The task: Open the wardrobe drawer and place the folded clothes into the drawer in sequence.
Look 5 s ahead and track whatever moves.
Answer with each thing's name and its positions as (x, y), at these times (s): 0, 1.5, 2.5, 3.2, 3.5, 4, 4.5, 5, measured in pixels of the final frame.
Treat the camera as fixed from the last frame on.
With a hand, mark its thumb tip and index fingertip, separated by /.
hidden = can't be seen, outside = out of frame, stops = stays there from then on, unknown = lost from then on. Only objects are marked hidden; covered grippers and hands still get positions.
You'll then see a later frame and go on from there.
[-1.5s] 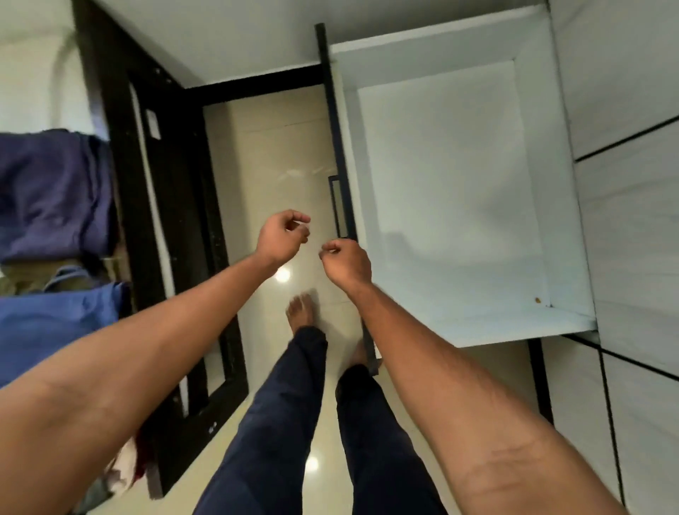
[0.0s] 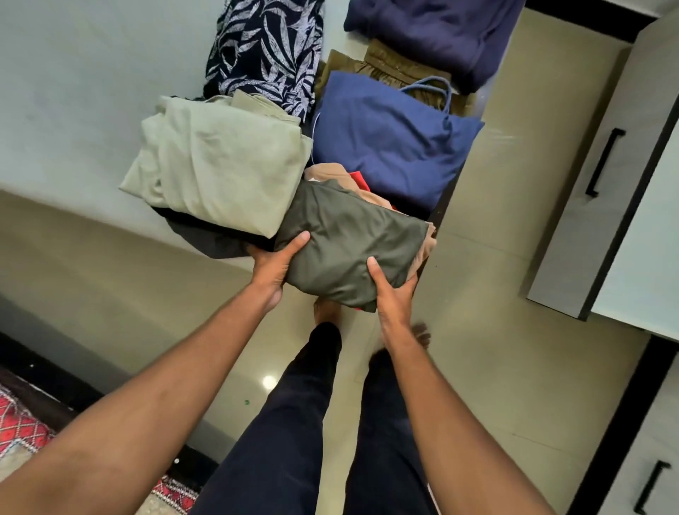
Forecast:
olive-topped stack of folded clothes: (352, 242) (346, 271) (346, 250) (359, 269) (511, 258) outside (676, 260) (669, 259)
left hand: (309, 235)/(269, 233) (314, 279)/(309, 262) (319, 250)/(320, 246) (333, 275)/(336, 246) (482, 263)/(481, 224) outside outside (670, 246)/outside
right hand: (367, 261)/(405, 260) (362, 288)/(376, 284) (365, 260)/(382, 255) (397, 285)/(389, 272) (557, 289)/(510, 264) outside (653, 295)/(632, 287) (671, 280)/outside

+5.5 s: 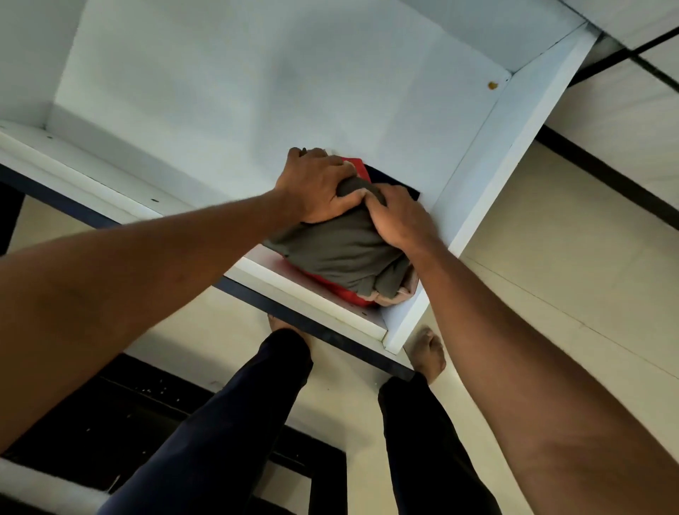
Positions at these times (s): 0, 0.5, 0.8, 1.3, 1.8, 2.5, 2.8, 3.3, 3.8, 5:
olive-topped stack of folded clothes: (342, 236) (346, 221) (345, 223) (346, 236) stops
cream-topped stack of folded clothes: outside outside outside outside outside outside outside outside (142, 471) (218, 143)
left hand: (363, 191)/(349, 178) (337, 219)/(335, 177) (338, 239)/(338, 198) outside outside outside outside outside unknown
right hand: (365, 191)/(373, 190) (342, 234)/(358, 202) (336, 255)/(351, 220) (256, 494)/(261, 501) outside outside outside outside unknown

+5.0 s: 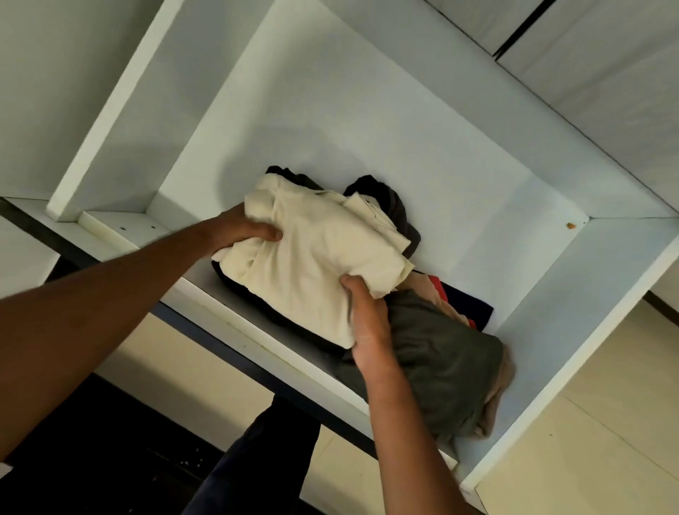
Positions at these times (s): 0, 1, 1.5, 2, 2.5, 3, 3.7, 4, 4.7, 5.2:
left hand: (285, 242)/(287, 215) (356, 317)/(358, 243) (290, 299)/(278, 250) outside outside outside outside outside outside outside
right hand: (337, 275)/(346, 272) (373, 197)/(376, 212) (315, 315)/(330, 268) outside outside outside outside outside outside outside

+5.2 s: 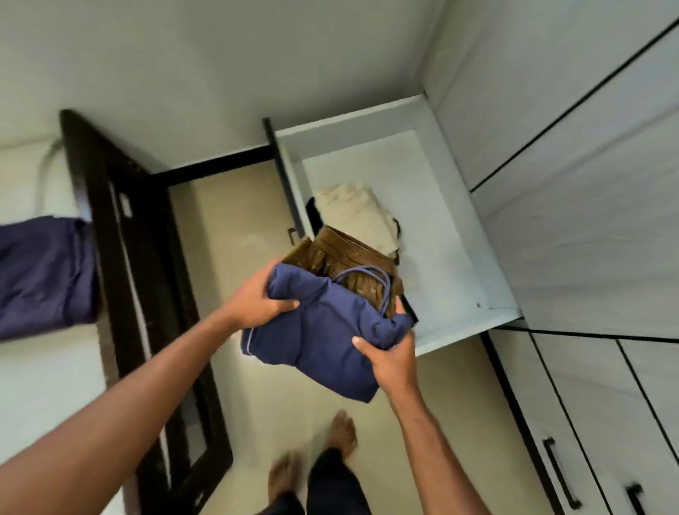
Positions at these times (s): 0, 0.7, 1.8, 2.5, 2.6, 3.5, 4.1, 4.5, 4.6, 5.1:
blue and brown folded shorts: (327, 319) (443, 286) (431, 286) stops
folded purple garment: (45, 276) (45, 276) (45, 276) (45, 276) (45, 276) (16, 271) outside outside outside outside
left hand: (296, 306)/(289, 276) (437, 266)/(443, 247) (418, 272)/(421, 270) (116, 328)/(121, 320) (67, 343)/(69, 334) outside outside outside outside outside
right hand: (349, 342)/(391, 299) (447, 302)/(465, 306) (431, 292)/(432, 294) (183, 327)/(183, 325) (132, 336)/(134, 334) (49, 313)/(95, 307) (16, 349)/(71, 319) (9, 323)/(64, 301) (4, 320)/(52, 304) (8, 275)/(53, 250)

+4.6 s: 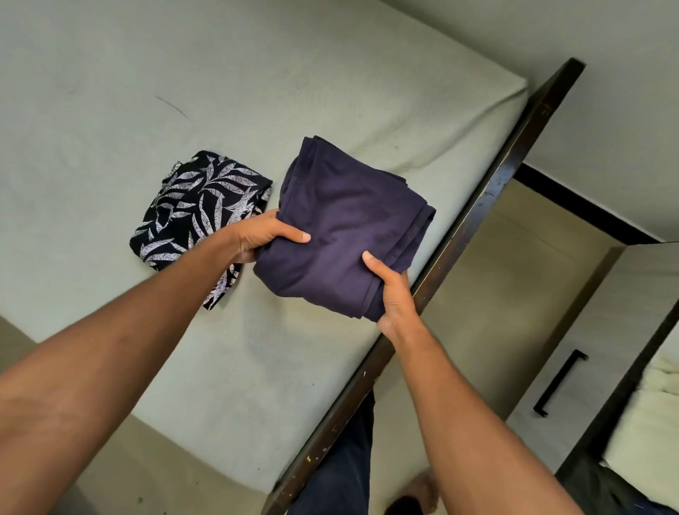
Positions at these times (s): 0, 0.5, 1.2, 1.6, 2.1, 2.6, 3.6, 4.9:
folded purple garment: (342, 228) (457, 221) outside outside outside outside outside outside
black and white leaf-print garment: (199, 214) (199, 214) (199, 214) (199, 214) (199, 214) (199, 214) (199, 214) (245, 208)
left hand: (311, 246)/(319, 227) (414, 242)/(407, 198) outside outside outside outside (430, 257)/(446, 254) (226, 236)/(234, 200)
right hand: (356, 256)/(375, 250) (449, 276)/(467, 251) outside outside outside outside (511, 308)/(507, 303) (252, 232)/(268, 210)

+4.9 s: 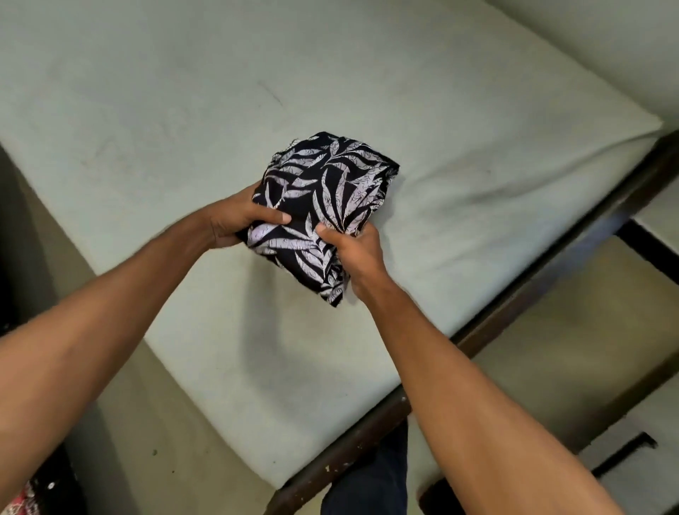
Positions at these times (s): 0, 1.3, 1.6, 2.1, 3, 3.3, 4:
white wardrobe drawer: (637, 457) (637, 457) (637, 457) (637, 457) (637, 457) (637, 457) outside
black and white leaf-print garment: (321, 207) outside outside outside outside outside hidden
left hand: (298, 231)/(310, 197) outside outside outside outside outside outside
right hand: (321, 232)/(339, 212) outside outside outside outside outside outside

